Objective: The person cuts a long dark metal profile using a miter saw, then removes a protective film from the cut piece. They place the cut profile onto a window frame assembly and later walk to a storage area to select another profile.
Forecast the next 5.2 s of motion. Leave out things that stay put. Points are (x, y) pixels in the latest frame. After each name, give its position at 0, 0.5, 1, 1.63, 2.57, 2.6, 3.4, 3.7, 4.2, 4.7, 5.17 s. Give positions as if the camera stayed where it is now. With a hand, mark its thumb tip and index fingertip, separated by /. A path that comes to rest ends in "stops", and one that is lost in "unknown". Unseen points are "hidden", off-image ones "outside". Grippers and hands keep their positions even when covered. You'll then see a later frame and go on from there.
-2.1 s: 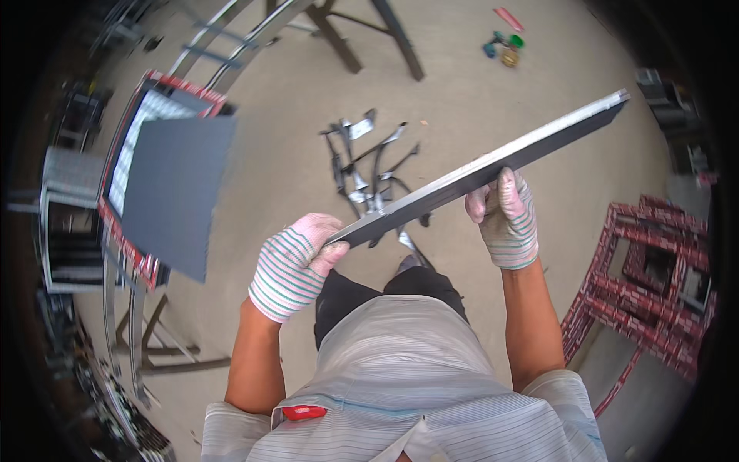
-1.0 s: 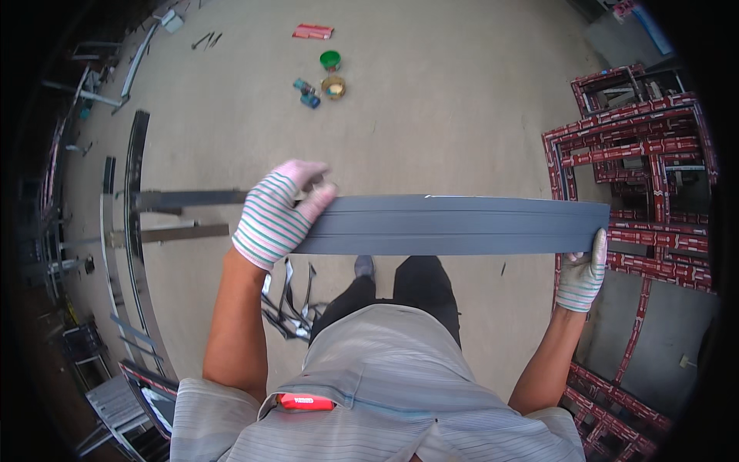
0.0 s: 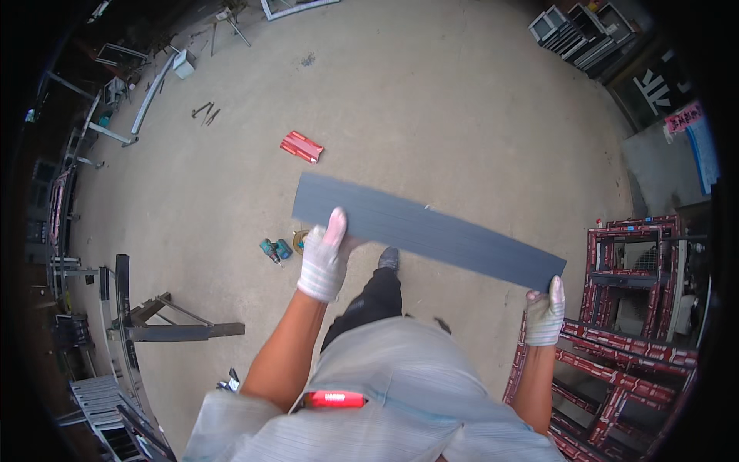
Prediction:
long dark grey metal profile: (430, 233) (479, 81) (477, 21) outside outside outside outside outside outside outside outside
left hand: (339, 211)/(354, 204) (464, 27)/(455, 47) outside outside outside outside outside outside outside outside outside
right hand: (559, 281)/(553, 275) (551, 164)/(548, 168) (529, 75)/(527, 83) outside outside outside outside outside outside outside outside

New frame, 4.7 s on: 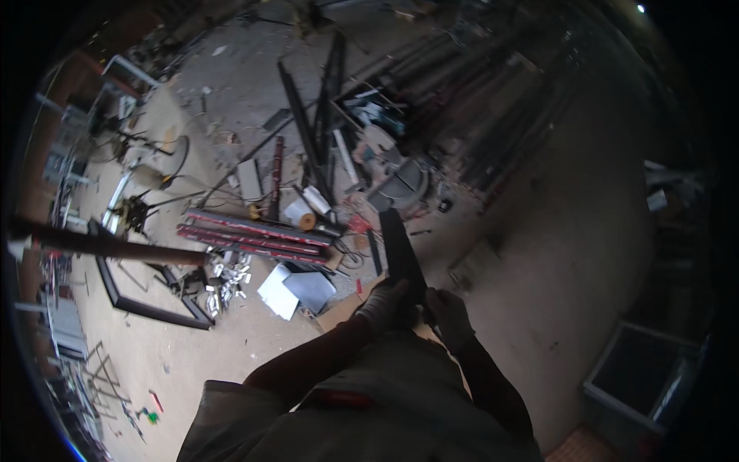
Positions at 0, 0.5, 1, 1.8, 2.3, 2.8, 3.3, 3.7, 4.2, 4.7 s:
long dark grey metal profile: (402, 260) (431, 186) (423, 175) (429, 196) (428, 204) stops
miter saw with teal handle: (382, 146) (382, 146) (382, 146) (382, 146) (382, 152) (382, 157) stops
left hand: (407, 284)/(412, 289) (430, 199)/(435, 212) (428, 188)/(436, 195) (451, 208)/(455, 214) (453, 220)/(457, 225) (452, 226)/(456, 230) stops
right hand: (429, 294)/(429, 309) (454, 199)/(452, 216) (446, 181)/(452, 193) (452, 152)/(455, 159) unknown

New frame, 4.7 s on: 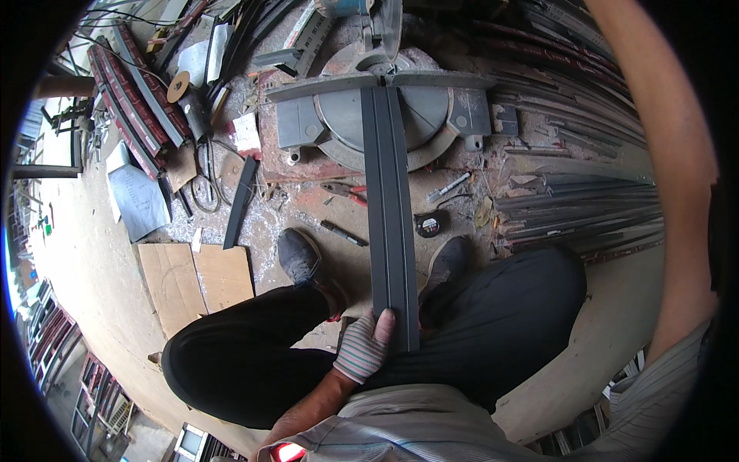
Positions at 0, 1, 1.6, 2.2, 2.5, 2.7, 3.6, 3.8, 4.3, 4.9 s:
miter saw with teal handle: (388, 52) (386, 53) (385, 53) (386, 51) (367, 74) (370, 86) (377, 99) (419, 103) (415, 85) (437, 107)
right hand: outside outside outside outside outside outside (479, 1)/outside outside outside outside

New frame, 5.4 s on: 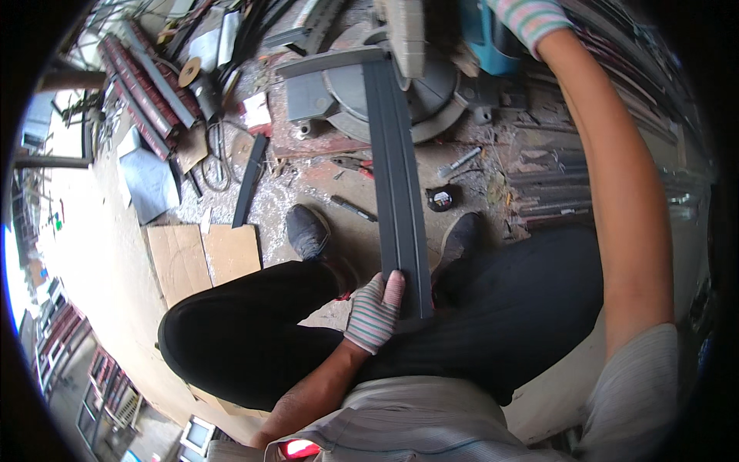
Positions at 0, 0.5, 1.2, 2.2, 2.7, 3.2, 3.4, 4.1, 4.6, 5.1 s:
miter saw with teal handle: (406, 44) (393, 35) (396, 35) hidden hidden (395, 42) stops

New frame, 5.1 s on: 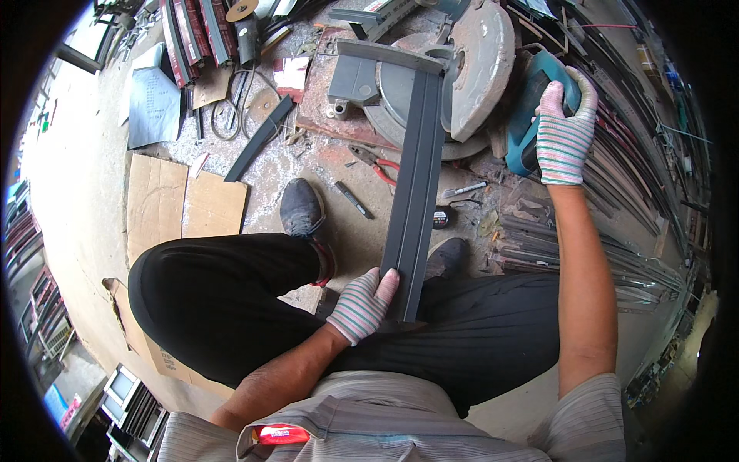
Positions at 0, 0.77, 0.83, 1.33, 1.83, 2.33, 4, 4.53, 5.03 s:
long dark grey metal profile: (417, 194) (418, 195) (418, 195) (418, 195) (419, 194) (420, 195) (436, 198) (448, 197) (455, 198)
left hand: (395, 273)/(385, 290) (397, 271)/(392, 285) (397, 272)/(392, 284) (396, 273)/(392, 287) (400, 272)/(395, 285) (400, 273)/(398, 288) (426, 256)/(424, 286) (438, 244)/(436, 266) (443, 237)/(437, 260)
right hand: (552, 82)/(563, 71) (548, 91)/(559, 79) (547, 92)/(559, 79) (542, 98)/(557, 87) (537, 106)/(554, 93) (533, 113)/(552, 97) (549, 69)/(563, 60) (557, 61)/(570, 52) (557, 51)/(571, 46)

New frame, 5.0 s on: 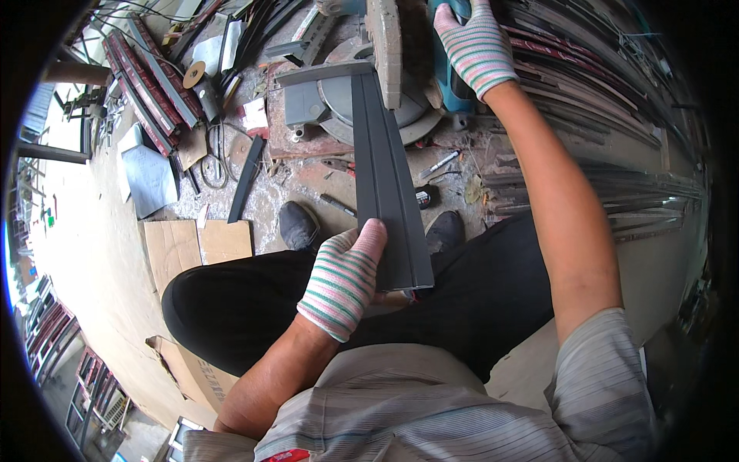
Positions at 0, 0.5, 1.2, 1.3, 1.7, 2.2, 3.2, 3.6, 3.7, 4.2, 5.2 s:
long dark grey metal profile: (385, 176) (384, 169) (387, 154) (387, 151) (383, 140) (378, 98) outside outside outside outside outside
miter saw with teal handle: (387, 58) (385, 52) (382, 42) (381, 39) (375, 34) (387, 28) (406, 25) (404, 19) (405, 19) (409, 11) outside
left hand: (377, 212)/(394, 234) (375, 204)/(390, 231) (365, 168)/(382, 190) (372, 173)/(380, 181) (373, 172)/(380, 147) (345, 83)/(367, 92) outside outside outside outside outside
right hand: (442, 5)/outside outside outside outside outside outside outside outside outside outside outside

